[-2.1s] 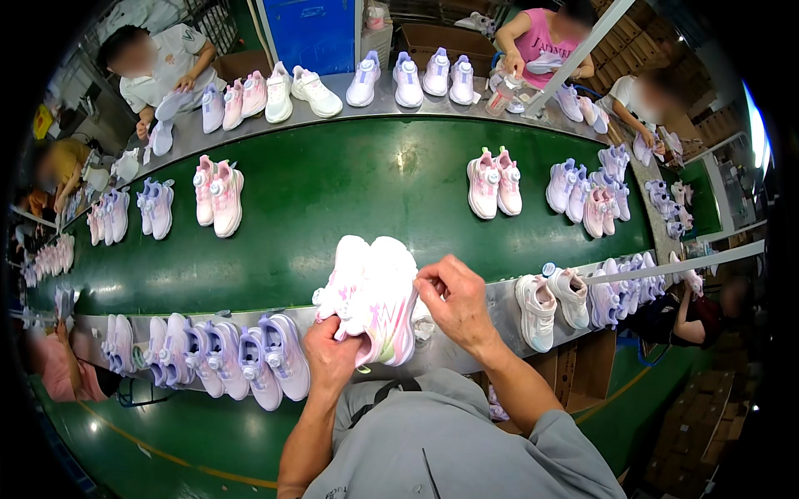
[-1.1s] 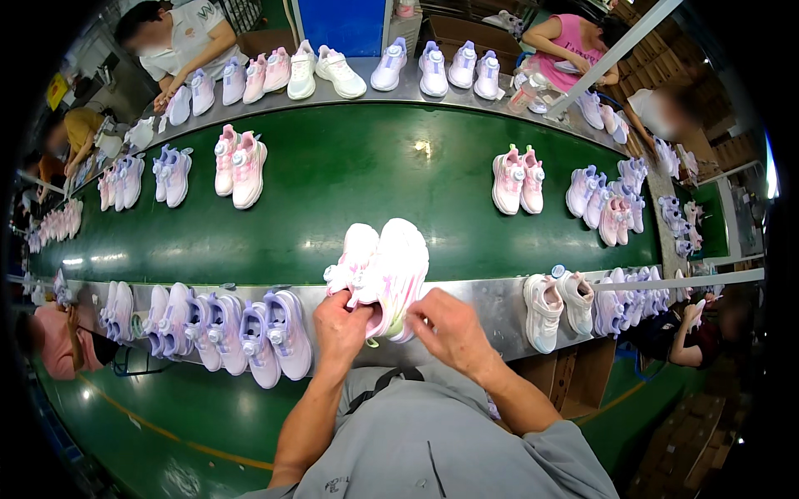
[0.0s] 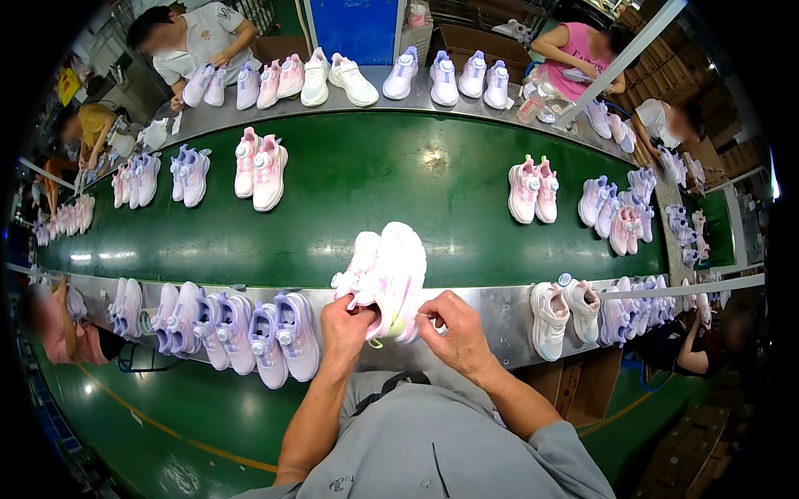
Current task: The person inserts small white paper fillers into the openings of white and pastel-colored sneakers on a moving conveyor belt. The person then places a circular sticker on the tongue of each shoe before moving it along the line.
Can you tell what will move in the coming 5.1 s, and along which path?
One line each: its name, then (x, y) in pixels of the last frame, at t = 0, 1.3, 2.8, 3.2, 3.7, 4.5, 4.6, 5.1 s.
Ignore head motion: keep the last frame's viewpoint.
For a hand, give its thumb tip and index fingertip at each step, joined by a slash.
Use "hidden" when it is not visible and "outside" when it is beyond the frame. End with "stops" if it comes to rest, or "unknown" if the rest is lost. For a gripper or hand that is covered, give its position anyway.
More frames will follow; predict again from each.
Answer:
pair of pink and white sneakers: (385, 281) (373, 319) (399, 361) (396, 350) (395, 349) (395, 332) (407, 323) (475, 222)
small white wad: (418, 318) (425, 289) (372, 313) (410, 331) (419, 339) (429, 321) (426, 303) (496, 297)
left hand: (372, 312)/(373, 300) (329, 348)/(331, 336) (341, 375)/(339, 370) (331, 363)/(329, 364) (328, 355)/(333, 353) (337, 342)/(349, 331) (350, 338)/(360, 326) (438, 224)/(437, 220)
right hand: (421, 320)/(425, 314) (435, 301)/(435, 288) (385, 318)/(384, 312) (419, 336)/(417, 330) (430, 346)/(429, 340) (437, 325)/(435, 318) (436, 309)/(435, 302) (497, 299)/(500, 298)

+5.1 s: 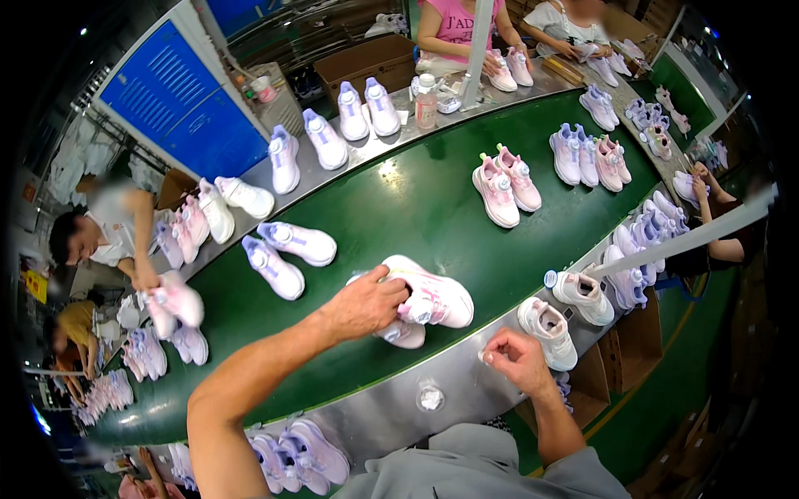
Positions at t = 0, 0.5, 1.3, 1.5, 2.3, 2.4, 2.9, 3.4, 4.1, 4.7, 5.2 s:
pair of pink and white sneakers: (418, 303) (418, 228) (427, 226) stops
pair of lavender and white sneakers: (287, 256) (287, 256) (302, 260) (315, 271) (325, 350) (331, 373) (362, 401) (361, 404) stops
small white wad: (482, 357) (478, 355) (460, 355) (459, 358) (430, 402) (422, 393) (422, 400) (379, 437) (378, 442) (373, 411) (365, 392)
left hand: (390, 314)/(388, 309) (402, 219)/(402, 215) (268, 244)/(271, 241) (284, 274)/(280, 272) (310, 381)/(311, 378) (319, 405)/(323, 401) (353, 436)/(357, 428) (358, 450)/(357, 438) (354, 452)/(354, 443) stops
right hand: (484, 359)/(487, 355) (480, 356)/(481, 354) (461, 355)/(464, 353) (459, 356)/(461, 355) (434, 406)/(433, 404) (431, 402)/(429, 401) (425, 401)/(426, 398) (380, 437)/(379, 432) (383, 439)/(380, 437) (377, 412)/(378, 409) (371, 398)/(368, 393)

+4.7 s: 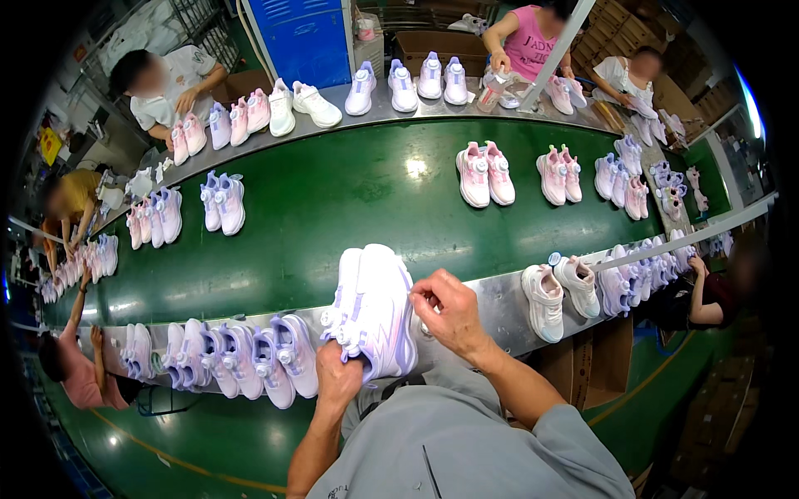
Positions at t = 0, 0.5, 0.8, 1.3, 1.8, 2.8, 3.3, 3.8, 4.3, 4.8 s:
pair of lavender and white sneakers: (373, 312) (376, 313) (386, 311) (392, 308) (382, 296) (383, 303) (383, 309) (357, 303) (338, 330) (348, 334)
small white wad: (411, 294) (411, 272) (428, 279) (416, 313) (402, 318) (405, 309) (407, 303) (439, 249) (358, 308) (354, 319)
left hand: (356, 356)/(360, 342) (352, 354)/(359, 338) (356, 352)/(360, 342) (373, 345)/(373, 338) (369, 329)/(368, 322) (370, 340)/(372, 324) (366, 347)/(371, 334) (325, 338)/(326, 325) (305, 366)/(302, 357) (313, 372)/(311, 367)
right hand: (414, 297)/(417, 293) (414, 281)/(414, 273) (427, 286)/(430, 282) (419, 322)/(422, 316) (408, 328)/(409, 323) (410, 312)/(410, 306) (412, 307)/(412, 303) (440, 251)/(441, 246) (374, 313)/(365, 304) (367, 323)/(362, 318)

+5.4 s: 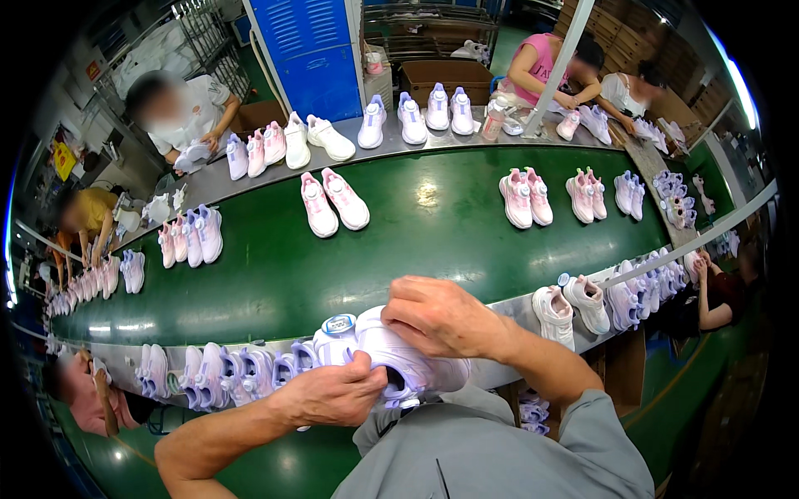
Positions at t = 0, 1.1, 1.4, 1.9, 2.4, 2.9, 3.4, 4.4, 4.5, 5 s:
pair of lavender and white sneakers: (399, 356) (403, 354) (395, 351) (406, 347) (399, 342) (421, 355) (422, 290) (492, 203) stops
pair of pink and white sneakers: (333, 202) (333, 202) (333, 202) (333, 202) (333, 202) (333, 202) (333, 202) (333, 202) (333, 202) (372, 217)
small white wad: (385, 319) (428, 337) (462, 350) (464, 342) (457, 336) (406, 318) (476, 303) (486, 335) (482, 338) (479, 335)
left hand: (353, 390)/(351, 381) (356, 374)/(356, 371) (339, 369)/(349, 366) (352, 364)/(355, 361) (346, 361)/(354, 356) (375, 376)/(380, 367) (384, 309)/(394, 296) (399, 174)/(403, 173) (363, 179)/(365, 178) (356, 185)/(358, 185)
right hand: (397, 326)/(397, 320) (439, 348)/(439, 341) (468, 354)/(466, 349) (470, 347)/(469, 342) (463, 343)/(462, 337) (416, 325)/(417, 318) (481, 312)/(482, 309) (486, 334)/(488, 332) (483, 337)/(485, 336) (481, 331)/(479, 334)

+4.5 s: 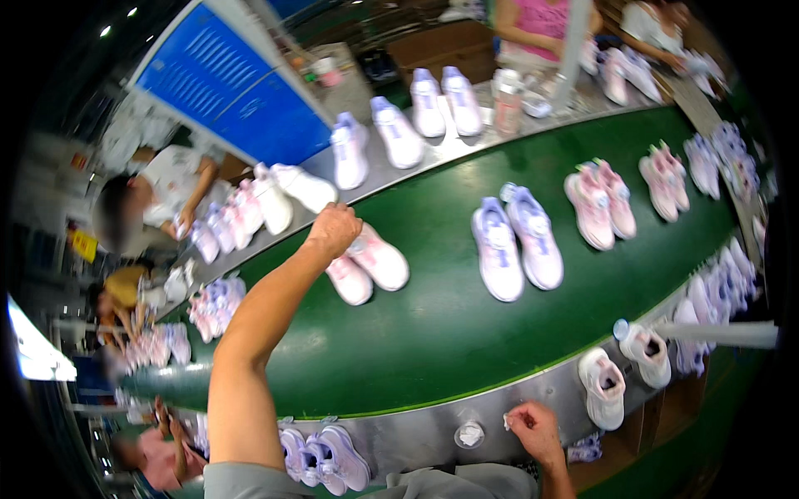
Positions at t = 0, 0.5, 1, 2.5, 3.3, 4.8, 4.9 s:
pair of pink and white sneakers: (366, 264) (377, 253) (369, 285) (383, 315) (385, 404) (384, 430) (384, 431)
small white wad: (507, 422) (503, 419) (497, 415) (492, 425) (475, 409) (387, 475) (387, 475)
left hand: (350, 233)/(353, 229) (350, 232)/(354, 228) (364, 311)/(360, 308) (380, 343)/(380, 341) (382, 438)/(383, 434) (376, 470)/(375, 458) (376, 470)/(374, 458)
right hand: (508, 420)/(511, 419) (505, 416)/(504, 415) (499, 413)/(497, 411) (493, 422)/(496, 421) (478, 411)/(479, 408) (394, 478)/(390, 474) (394, 478)/(390, 474)

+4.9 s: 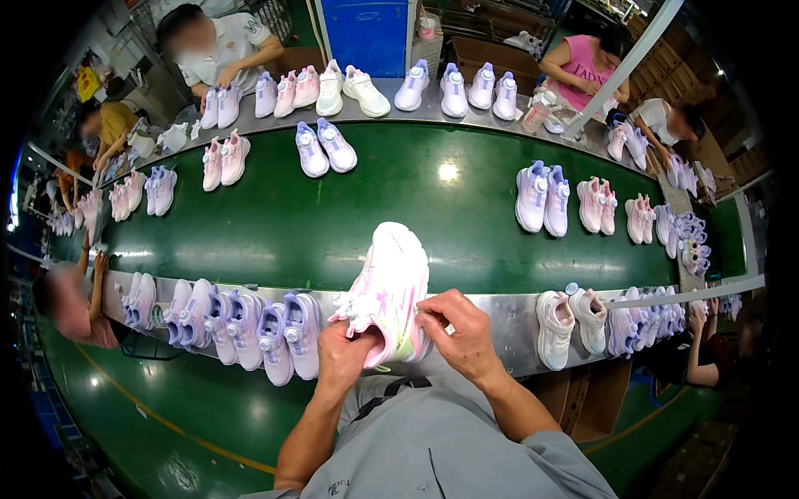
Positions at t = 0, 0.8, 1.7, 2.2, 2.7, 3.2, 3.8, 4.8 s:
pair of pink and white sneakers: (390, 297) (390, 301) (396, 303) (395, 283) (388, 281) (400, 300) (384, 293) (389, 333)
small white wad: (417, 311) (424, 308) (425, 313) (419, 324) (418, 329) (432, 280) (465, 289) (410, 310)
left hand: (375, 333)/(375, 321) (374, 342)/(375, 329) (375, 341)/(377, 328) (379, 317)/(378, 309) (376, 315)/(377, 308) (377, 337)/(382, 326) (349, 317)/(352, 306) (339, 352)/(344, 344)
right hand: (423, 315)/(423, 307) (429, 309)/(431, 303) (429, 317)/(430, 313) (424, 328)/(427, 322) (424, 332)/(425, 327) (436, 286)/(438, 280) (467, 285)/(470, 285) (418, 313)/(418, 305)

